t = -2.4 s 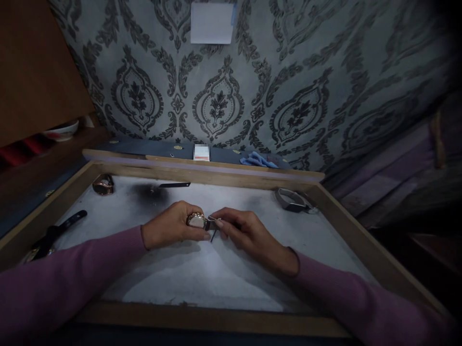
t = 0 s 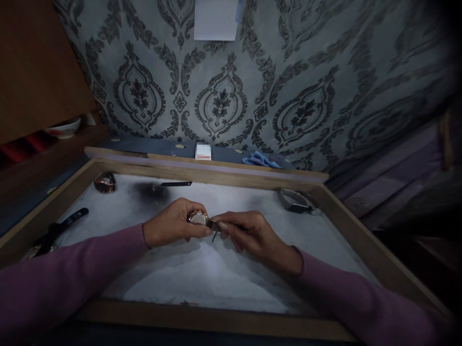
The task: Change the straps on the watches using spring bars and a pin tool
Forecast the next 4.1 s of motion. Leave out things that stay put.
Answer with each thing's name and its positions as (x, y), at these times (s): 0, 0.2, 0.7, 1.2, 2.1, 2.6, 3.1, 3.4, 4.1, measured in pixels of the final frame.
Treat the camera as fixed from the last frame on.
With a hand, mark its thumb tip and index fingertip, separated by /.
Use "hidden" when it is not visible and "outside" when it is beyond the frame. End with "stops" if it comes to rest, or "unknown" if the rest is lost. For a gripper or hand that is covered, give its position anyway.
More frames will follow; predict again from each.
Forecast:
thin metal pin tool: (215, 222) (216, 223) (216, 224) (215, 225) (213, 225) (222, 219) (224, 211) (217, 223) (214, 222)
right hand: (221, 225)/(208, 225) (220, 226)/(207, 225) (220, 226)/(207, 227) (220, 229)/(209, 231) (223, 230)/(208, 226) (226, 218)/(217, 218) (229, 213)/(224, 217) (220, 224)/(219, 230) (222, 225)/(209, 223)

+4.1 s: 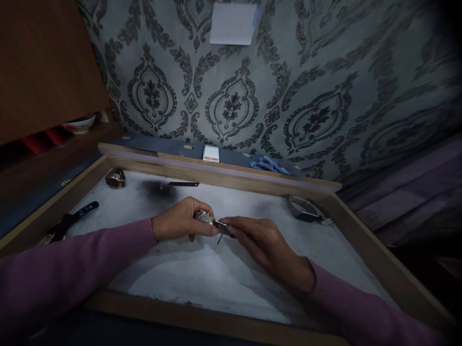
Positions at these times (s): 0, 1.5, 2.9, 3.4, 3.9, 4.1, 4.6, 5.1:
left hand: (221, 233)/(211, 231) (219, 234)/(210, 232) (222, 239)/(213, 236) (221, 238)/(212, 236) (222, 241)/(213, 237) (222, 241)/(211, 237) (221, 242)/(211, 239) (220, 244)/(213, 240)
right hand: (231, 228)/(217, 225) (228, 232)/(215, 224) (233, 235)/(214, 229) (233, 234)/(215, 228) (231, 235)/(214, 230) (231, 234)/(214, 230) (231, 237)/(213, 232) (231, 238)/(215, 235)

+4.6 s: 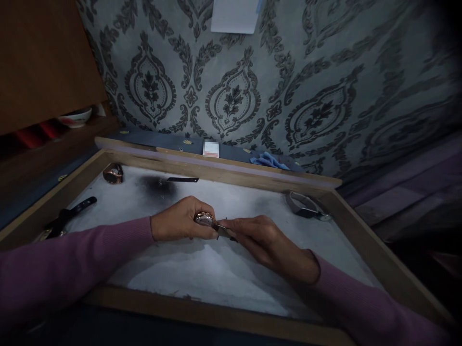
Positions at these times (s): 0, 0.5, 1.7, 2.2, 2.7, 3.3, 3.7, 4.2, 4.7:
brown watch strap piece: (226, 233) (226, 234) (226, 238) (230, 233) (240, 229) (232, 217) stops
thin metal pin tool: (222, 227) (221, 228) (223, 226) (233, 215) (236, 214) (234, 208) (235, 214) stops
left hand: (221, 238)/(210, 234) (219, 240)/(212, 236) (221, 234)/(209, 231) (225, 228)/(209, 227) (217, 232)/(210, 230) (212, 235)/(211, 229) (209, 238)/(208, 232) stops
right hand: (231, 233)/(212, 227) (230, 234)/(214, 230) (224, 232)/(220, 233) (226, 223)/(233, 225) (237, 218)/(236, 216) (232, 210)/(232, 217) (226, 221)/(230, 213) stops

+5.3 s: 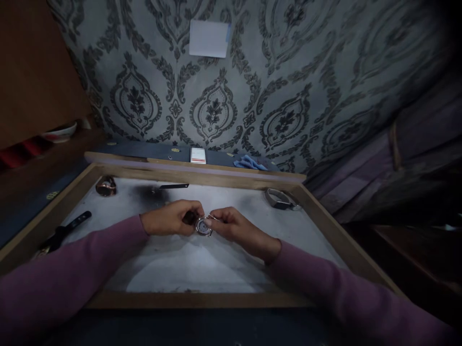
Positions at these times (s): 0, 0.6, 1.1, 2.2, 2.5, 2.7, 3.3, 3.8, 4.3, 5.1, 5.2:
silver round watch: (204, 227) (202, 197) (191, 194) (201, 231) (200, 228) (199, 225) stops
thin metal pin tool: (214, 217) (217, 200) (210, 204) (217, 214) (215, 217) (212, 223) stops
left hand: (197, 233)/(203, 225) (206, 200)/(206, 202) (201, 191)/(195, 194) (214, 239)/(205, 238) (212, 235)/(204, 235) (209, 230)/(202, 233) stops
right hand: (202, 222)/(210, 234) (205, 196)/(206, 206) (204, 203)/(205, 213) (216, 213)/(218, 225) (216, 216)/(218, 229) (214, 222)/(213, 237) (216, 226)/(213, 238) (214, 228)/(214, 241) stops

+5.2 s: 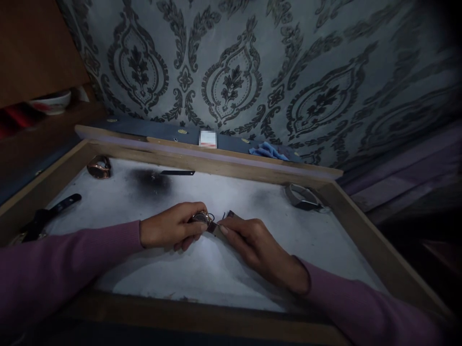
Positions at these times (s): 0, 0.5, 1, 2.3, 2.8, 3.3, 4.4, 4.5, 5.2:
right hand: (220, 228)/(220, 244) (220, 227)/(230, 245) (221, 227)/(224, 244) (231, 230)/(228, 244) (225, 227)/(228, 242) (225, 228)/(227, 243) (222, 227)/(224, 240) stops

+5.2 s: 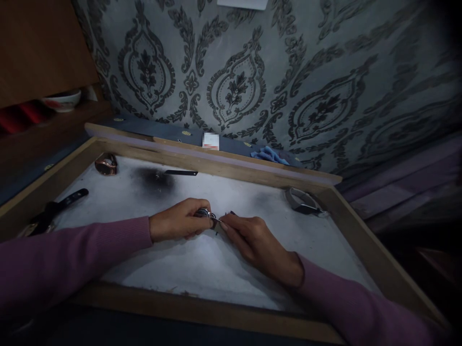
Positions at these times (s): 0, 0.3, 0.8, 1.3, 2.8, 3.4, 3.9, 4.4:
thin metal pin tool: (218, 221) (218, 221) (218, 221) (218, 220) (218, 220) (220, 224) (219, 224) (227, 214)
right hand: (222, 225)/(226, 241) (222, 226)/(224, 241) (222, 225)/(220, 237) (221, 225)/(224, 241) (222, 222)/(222, 237) (226, 227)/(230, 242) (227, 227)/(230, 242) (231, 213)/(230, 230)

